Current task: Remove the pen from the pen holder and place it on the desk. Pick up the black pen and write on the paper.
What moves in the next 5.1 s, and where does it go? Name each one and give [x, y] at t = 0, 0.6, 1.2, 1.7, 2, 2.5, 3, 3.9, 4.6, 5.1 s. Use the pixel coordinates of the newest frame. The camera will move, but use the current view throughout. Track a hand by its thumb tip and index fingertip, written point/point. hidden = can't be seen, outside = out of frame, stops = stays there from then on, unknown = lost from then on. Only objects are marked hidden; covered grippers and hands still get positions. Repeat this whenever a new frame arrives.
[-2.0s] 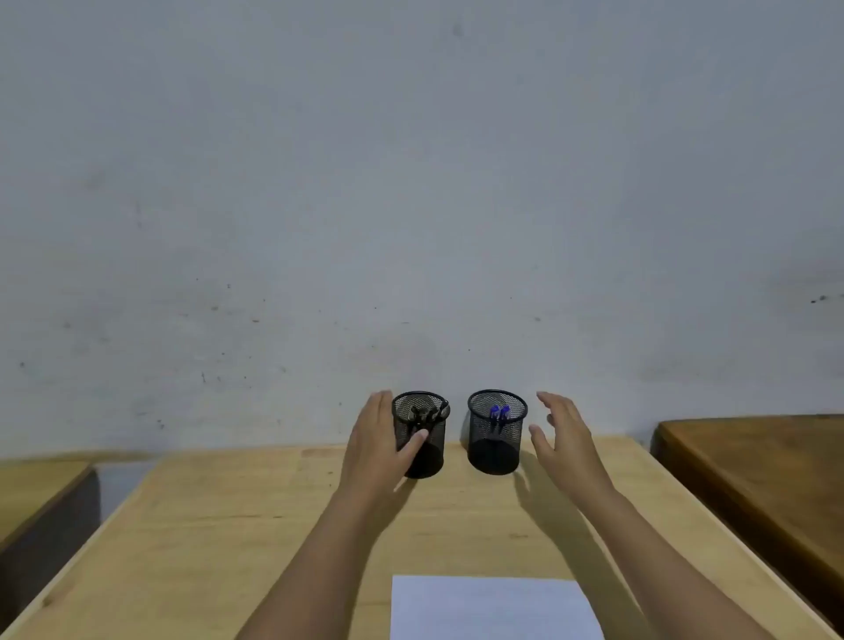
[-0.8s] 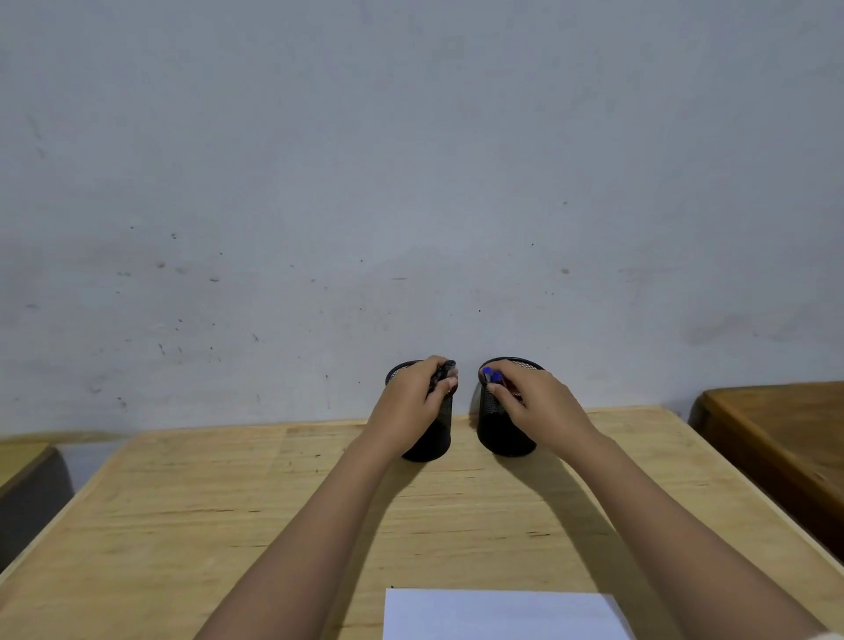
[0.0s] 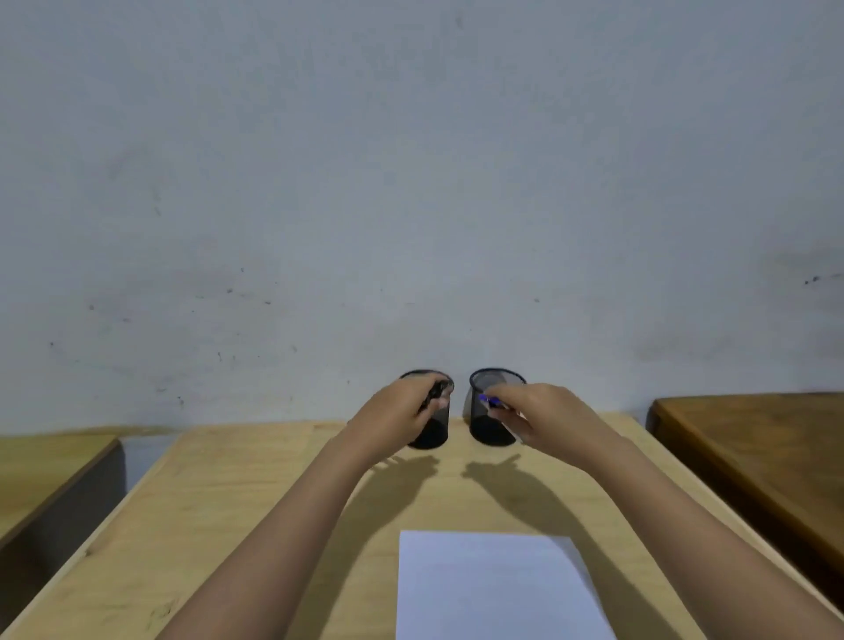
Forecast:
black gel pen: hidden hidden [399, 505] [364, 506] [397, 439] [426, 468] [567, 443] [492, 488] [450, 494] [443, 500]
bunch of black pens: [422, 401] [387, 473] [396, 483] hidden hidden hidden hidden hidden hidden hidden
pair of blue pens: [508, 408] [539, 474] [546, 476] stops
pen cap: hidden hidden hidden hidden hidden [363, 488] [265, 491] [328, 528] stops
left hand: [441, 394]/[447, 387] [442, 477]/[445, 467] [399, 489]/[381, 443] [316, 536]/[289, 484] [322, 528]/[286, 490] [366, 492]/[371, 481] [256, 494]/[260, 492] [408, 576]/[403, 522] [411, 596]/[406, 536] [410, 599]/[405, 537]
right hand: [493, 403]/[488, 396] [503, 477]/[499, 473] [464, 478]/[457, 449] [386, 507]/[381, 506] [381, 455]/[388, 452] [403, 478]/[403, 465] [539, 436]/[548, 435] [439, 487]/[450, 483] [408, 515]/[428, 513] [405, 519]/[425, 518]

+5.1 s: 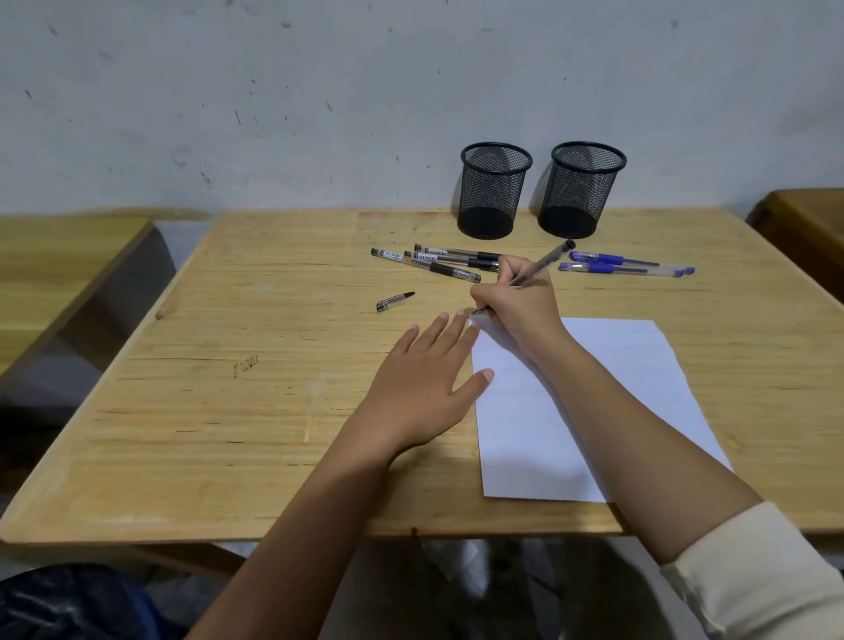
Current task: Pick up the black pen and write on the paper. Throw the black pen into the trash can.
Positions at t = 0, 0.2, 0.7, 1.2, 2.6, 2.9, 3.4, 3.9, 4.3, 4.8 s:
black gel pen: [524, 277] [520, 279] [524, 276] [525, 276] [631, 265] [579, 276] [600, 243] [836, 251] outside outside
pen cap: [394, 301] [394, 301] [394, 301] [394, 301] [396, 298] [420, 296] [519, 239] hidden hidden hidden
left hand: [486, 364]/[476, 314] [485, 365]/[475, 314] [486, 365]/[477, 315] [486, 366]/[478, 315] [405, 301]/[397, 296] [427, 306]/[430, 291] [529, 259]/[529, 231] [710, 248]/[723, 231] outside outside
right hand: [476, 297]/[502, 294] [473, 299]/[503, 293] [477, 297]/[507, 294] [478, 298]/[508, 290] [586, 262]/[581, 253] [536, 278]/[530, 271] [569, 235]/[559, 234] [784, 241]/[789, 229] outside outside

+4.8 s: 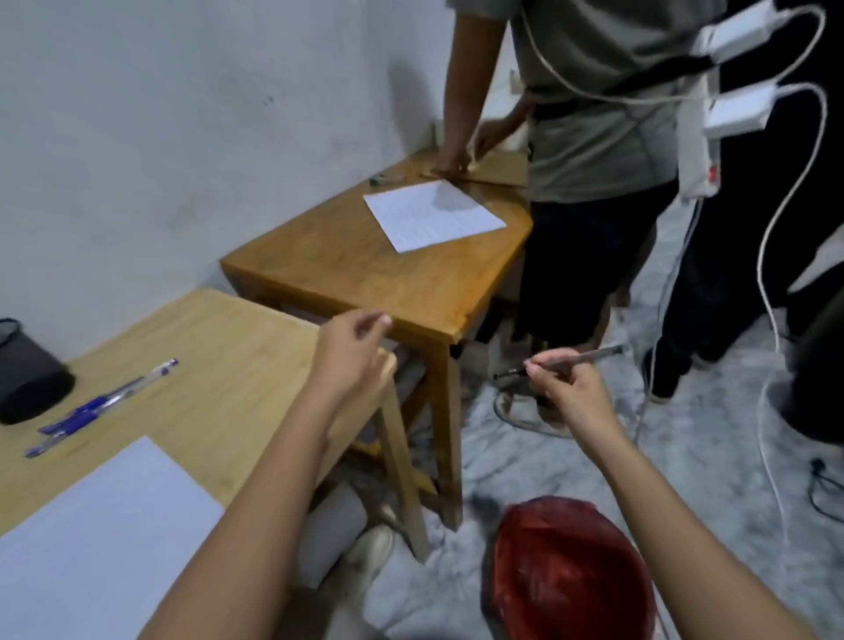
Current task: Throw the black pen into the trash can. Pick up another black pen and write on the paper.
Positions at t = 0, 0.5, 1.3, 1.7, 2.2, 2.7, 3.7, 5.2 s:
black gel pen: [559, 362] [564, 567] [539, 570] hidden hidden hidden hidden hidden
left hand: [390, 314]/[387, 307] [368, 340]/[340, 322] [369, 340]/[341, 320] [357, 360]/[337, 339] [11, 425]/outside outside outside outside
right hand: [526, 368]/[530, 366] [556, 575]/[563, 577] [562, 555]/[568, 553] [567, 414]/[572, 414] [256, 316]/[272, 282] outside outside outside

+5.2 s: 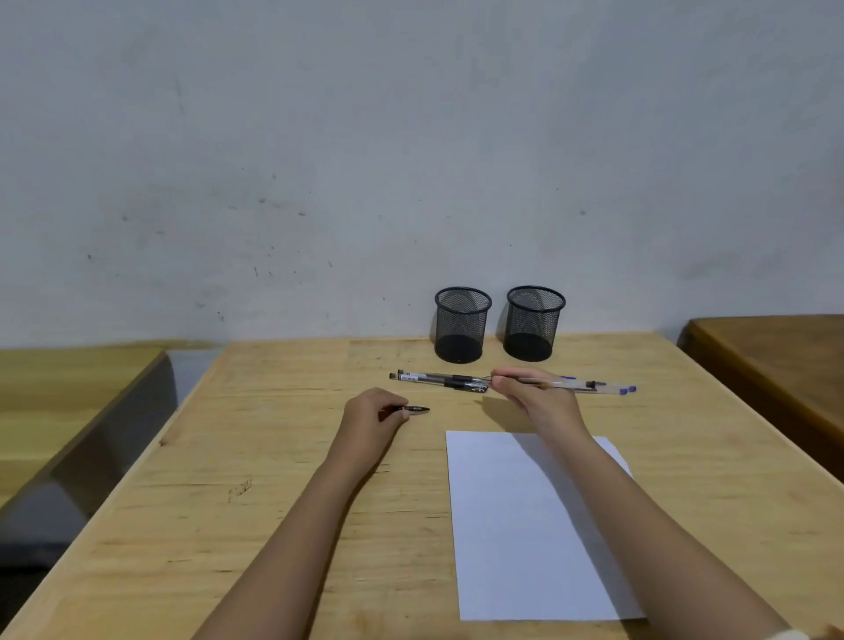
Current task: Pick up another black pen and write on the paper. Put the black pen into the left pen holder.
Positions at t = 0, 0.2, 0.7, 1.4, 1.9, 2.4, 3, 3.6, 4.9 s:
black gel pen: [543, 381] [526, 390] [498, 393] [487, 392] [488, 393] [486, 396] [486, 396] [506, 390] [520, 380]
pen cap: [411, 409] [413, 410] [412, 421] [412, 421] [412, 421] [412, 421] [412, 421] [412, 421] [459, 382]
left hand: [406, 411]/[406, 402] [410, 407]/[406, 397] [467, 473]/[459, 434] [464, 471]/[457, 434] [465, 471]/[458, 435] [464, 471]/[457, 437] [464, 472]/[457, 436] [467, 469]/[458, 430] [464, 386]/[469, 375]
right hand: [493, 382]/[494, 372] [475, 393]/[481, 385] [450, 407]/[466, 399] [449, 424]/[477, 407] [451, 425]/[474, 411] [453, 423]/[478, 412] [453, 418]/[473, 410] [463, 392]/[466, 385] [490, 380]/[485, 370]

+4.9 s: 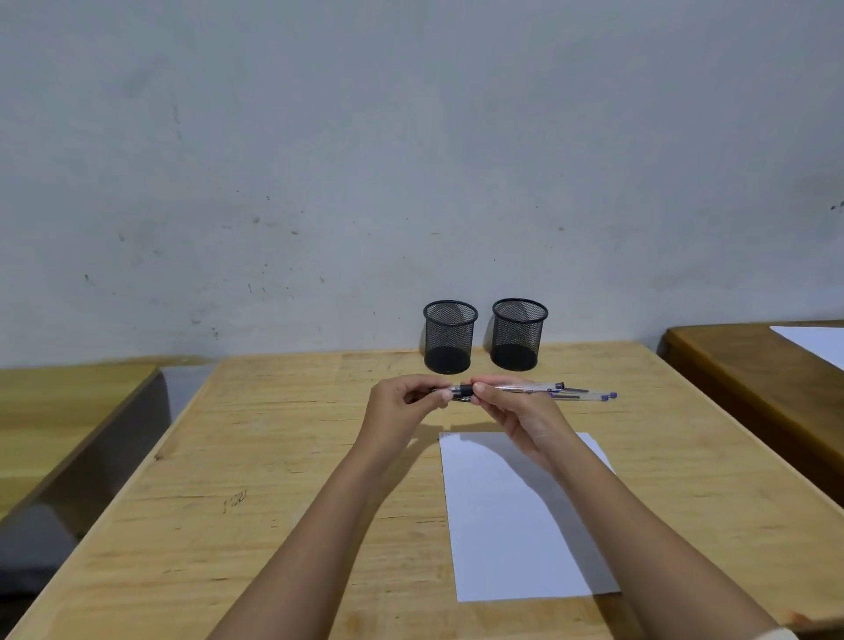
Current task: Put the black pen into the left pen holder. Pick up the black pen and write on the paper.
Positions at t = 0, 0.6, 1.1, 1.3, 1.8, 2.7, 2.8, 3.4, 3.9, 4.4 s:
black gel pen: [504, 388] [464, 329] [503, 272] [488, 284] [458, 331] stops
black gel pen: [425, 391] [425, 391] [425, 391] [425, 391] [425, 391] [412, 393] [409, 363] [465, 360] [480, 372] [482, 367]
left hand: [451, 394]/[455, 383] [445, 308]/[444, 286] [436, 293]/[430, 303] [451, 322]/[445, 313] [449, 326]/[442, 306] [386, 410]/[364, 386] [386, 411]/[362, 392] [419, 386]/[425, 379] [422, 387]/[430, 382] [415, 383]/[424, 386]
right hand: [475, 388]/[470, 379] [483, 362]/[486, 353] [475, 286]/[483, 281] [471, 290]/[470, 289] [452, 304]/[458, 299] [427, 390]/[424, 389] [425, 373]/[420, 373] [444, 370]/[447, 364] [442, 387]/[447, 373] [451, 381]/[451, 368]

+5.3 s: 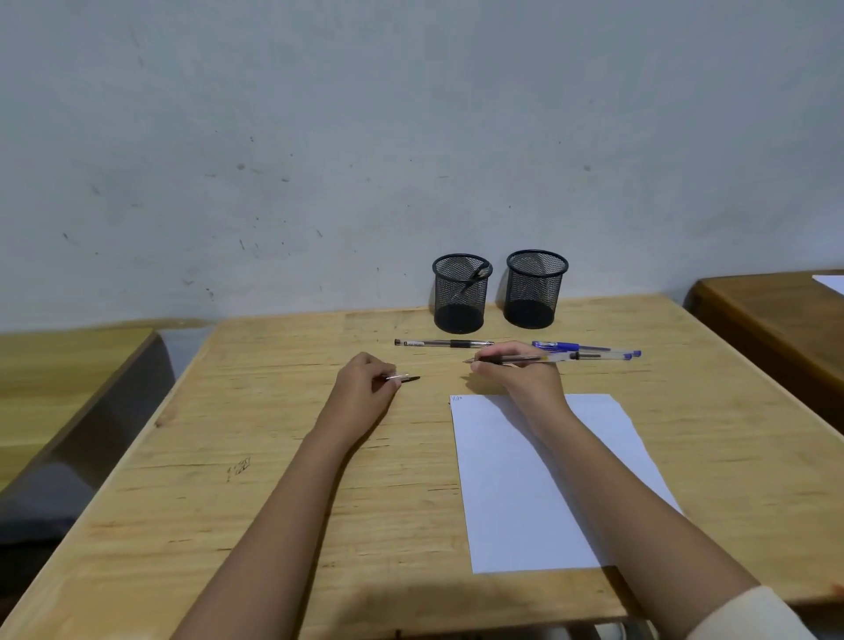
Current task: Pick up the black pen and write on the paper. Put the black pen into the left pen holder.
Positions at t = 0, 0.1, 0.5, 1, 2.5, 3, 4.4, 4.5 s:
black gel pen: [522, 359] [520, 358] [507, 365] [510, 365] [504, 360] [512, 361] stops
pen cap: [401, 379] [401, 378] [399, 376] [399, 376] [399, 376] [399, 376] [448, 367] [450, 364]
left hand: [399, 375]/[396, 365] [399, 372]/[392, 355] [466, 431]/[448, 387] [465, 432]/[451, 387] [464, 432]/[449, 387] [465, 433]/[450, 388] [452, 372]/[454, 358] [451, 366]/[453, 354]
right hand: [474, 365]/[478, 355] [470, 363]/[476, 356] [460, 372]/[476, 367] [465, 383]/[491, 376] [464, 382]/[486, 376] [469, 380]/[491, 371] [489, 363]/[477, 353] [487, 362]/[478, 350]

